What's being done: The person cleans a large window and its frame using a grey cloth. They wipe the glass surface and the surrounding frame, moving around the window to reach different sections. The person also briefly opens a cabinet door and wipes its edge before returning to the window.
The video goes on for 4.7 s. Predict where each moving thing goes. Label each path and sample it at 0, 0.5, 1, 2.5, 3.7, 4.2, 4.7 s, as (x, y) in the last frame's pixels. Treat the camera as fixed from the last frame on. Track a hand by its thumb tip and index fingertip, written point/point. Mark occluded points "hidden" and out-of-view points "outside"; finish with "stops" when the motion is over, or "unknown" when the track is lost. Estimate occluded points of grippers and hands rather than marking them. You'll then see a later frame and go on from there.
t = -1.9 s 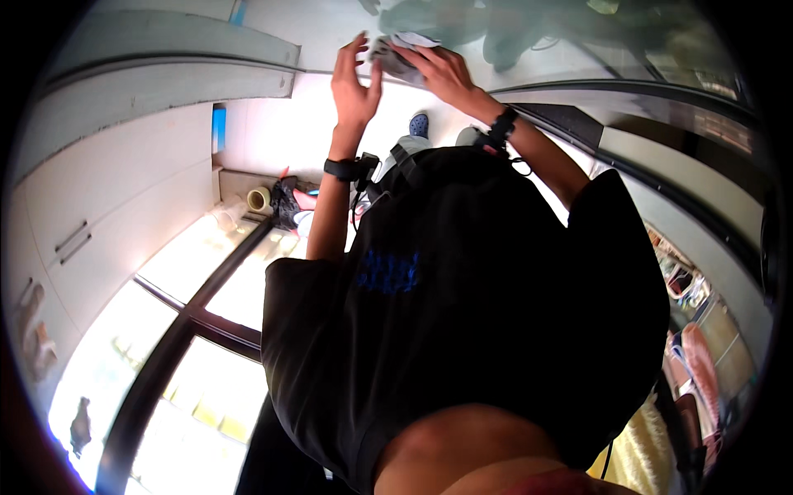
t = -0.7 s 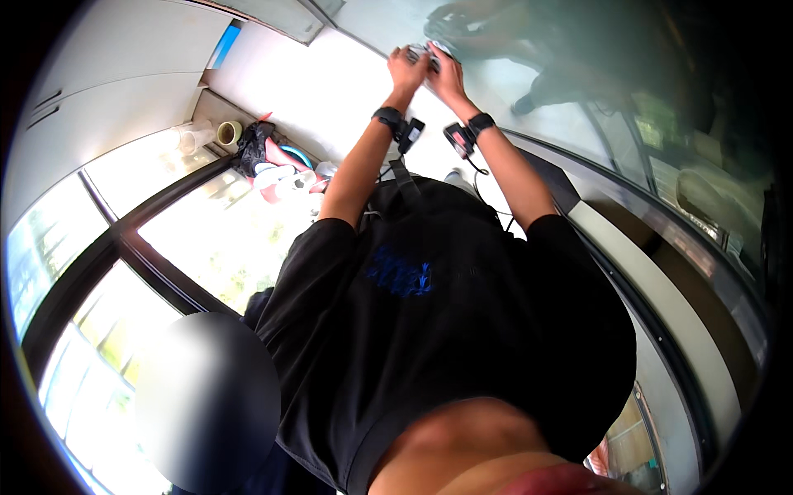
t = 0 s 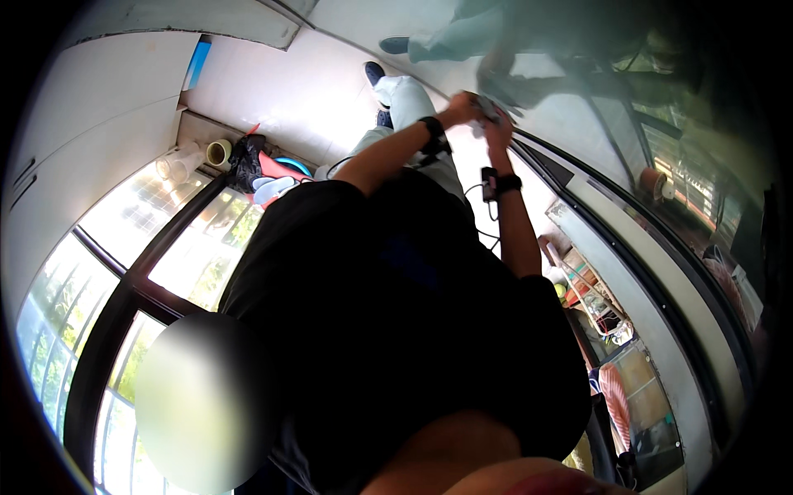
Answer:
grey cloth: (484, 113) (438, 75) (488, 109) (610, 206) (621, 6) (565, 138) outside
left hand: (482, 117)/(479, 105) (431, 77)/(430, 70) (481, 112)/(481, 91) (626, 199)/(646, 216) (553, 24)/outside (536, 146)/(564, 156) unknown
right hand: (479, 115)/(488, 103) (447, 83)/(437, 61) (491, 110)/(498, 99) (619, 204)/(635, 200) outside (546, 144)/(564, 142) outside

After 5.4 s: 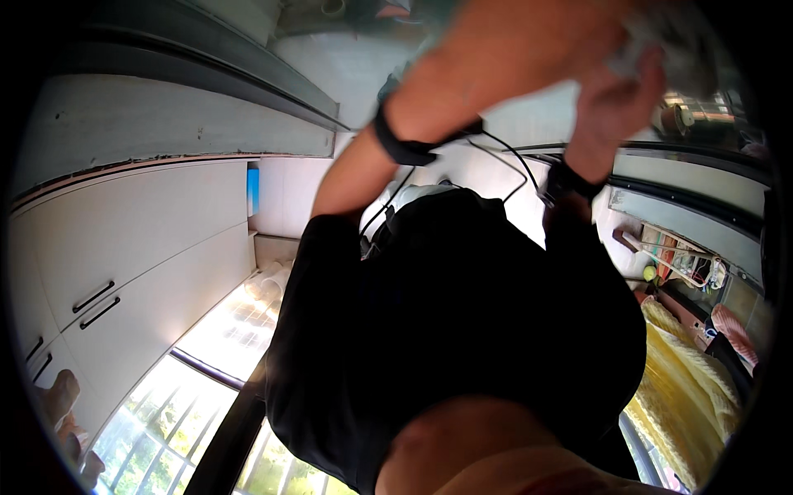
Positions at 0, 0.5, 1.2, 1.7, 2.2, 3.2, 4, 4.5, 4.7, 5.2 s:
grey cloth: (663, 49) (650, 106) (144, 81) hidden (738, 161) (328, 30) (602, 129) (344, 54) (286, 78) (627, 76)
right hand: (652, 67)/(637, 27) (620, 104)/(643, 99) (177, 83)/(136, 62) unknown

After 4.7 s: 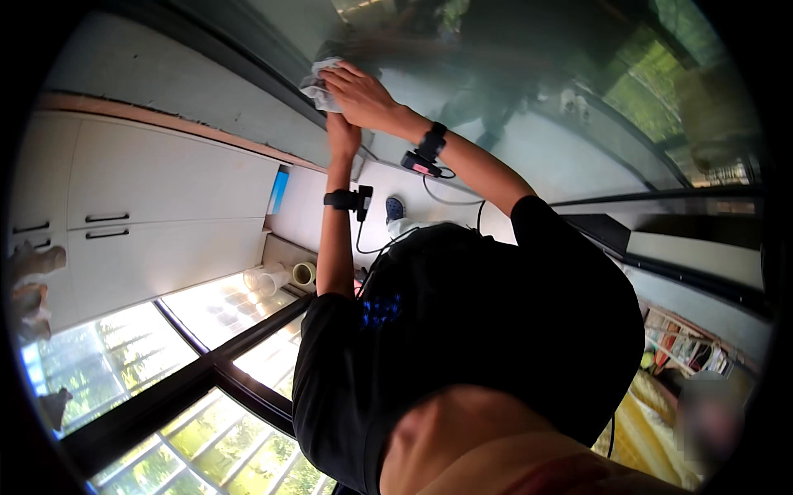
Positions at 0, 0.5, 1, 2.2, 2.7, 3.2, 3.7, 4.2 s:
grey cloth: (322, 87) (610, 118) (550, 156) (241, 148) (221, 241) (184, 263) (84, 181) (103, 204)
white cabinet door with black handle: (161, 254) (161, 254) (161, 254) (161, 254) (161, 254) (161, 254) (151, 242) (145, 262)
left hand: (355, 108)/(335, 88) (576, 140)/(616, 128) (536, 179)/(546, 176) (238, 157)/(220, 136) (222, 248)/(216, 248) (185, 265)/(171, 269) (114, 221)/(108, 228) (120, 242)/(123, 251)
right hand: (340, 96)/(328, 80) (571, 137)/(606, 118) (554, 174)/(548, 165) (257, 153)/(255, 159) (220, 230)/(223, 226) (188, 260)/(185, 259) (92, 190)/(79, 183) (97, 201)/(93, 196)

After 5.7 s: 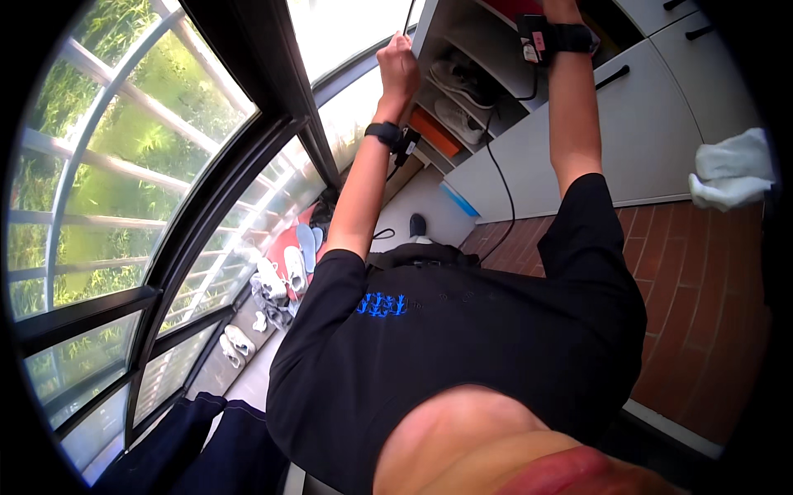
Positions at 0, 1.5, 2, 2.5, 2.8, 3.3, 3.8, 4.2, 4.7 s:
grey cloth: hidden hidden (539, 143) (454, 174) (368, 120) (35, 255) (55, 252) (126, 119) (130, 114)
white cabinet door with black handle: (415, 56) (457, 118) (487, 112) (466, 94) stops
left hand: (401, 37)/(408, 49) (491, 75)/(491, 74) (554, 91)/(550, 89) (486, 89)/(481, 87) (370, 145)/(353, 120) (55, 248)/(35, 282) (79, 266)/(65, 276) (141, 153)/(115, 147) (135, 148)/(111, 135)

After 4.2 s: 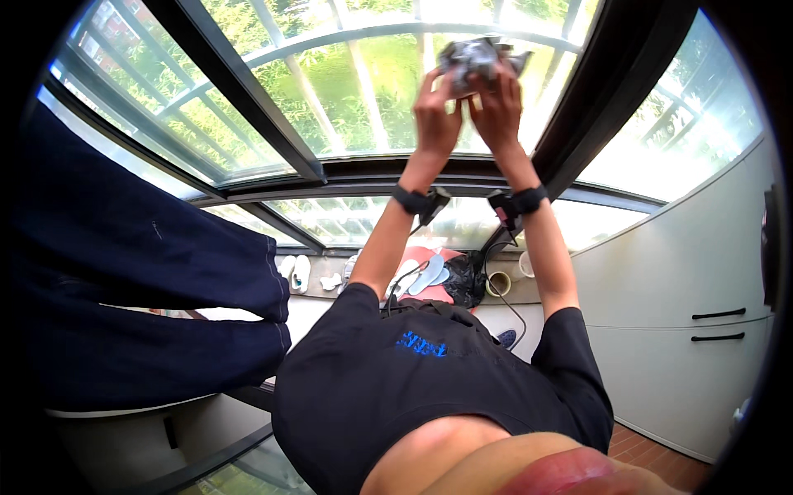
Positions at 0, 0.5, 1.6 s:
grey cloth: (477, 63) (485, 65) (568, 54)
left hand: (462, 95)/(456, 68) (461, 86)/(465, 59) (545, 79)/(557, 63)
right hand: (473, 91)/(468, 75) (481, 100)/(480, 77) (557, 86)/(564, 67)

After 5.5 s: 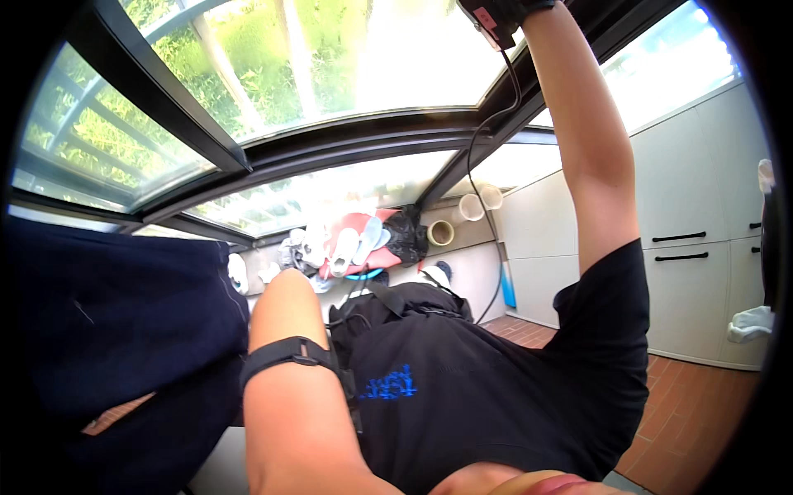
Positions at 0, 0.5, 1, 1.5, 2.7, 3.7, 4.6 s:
grey cloth: hidden hidden hidden hidden outside outside (175, 52)

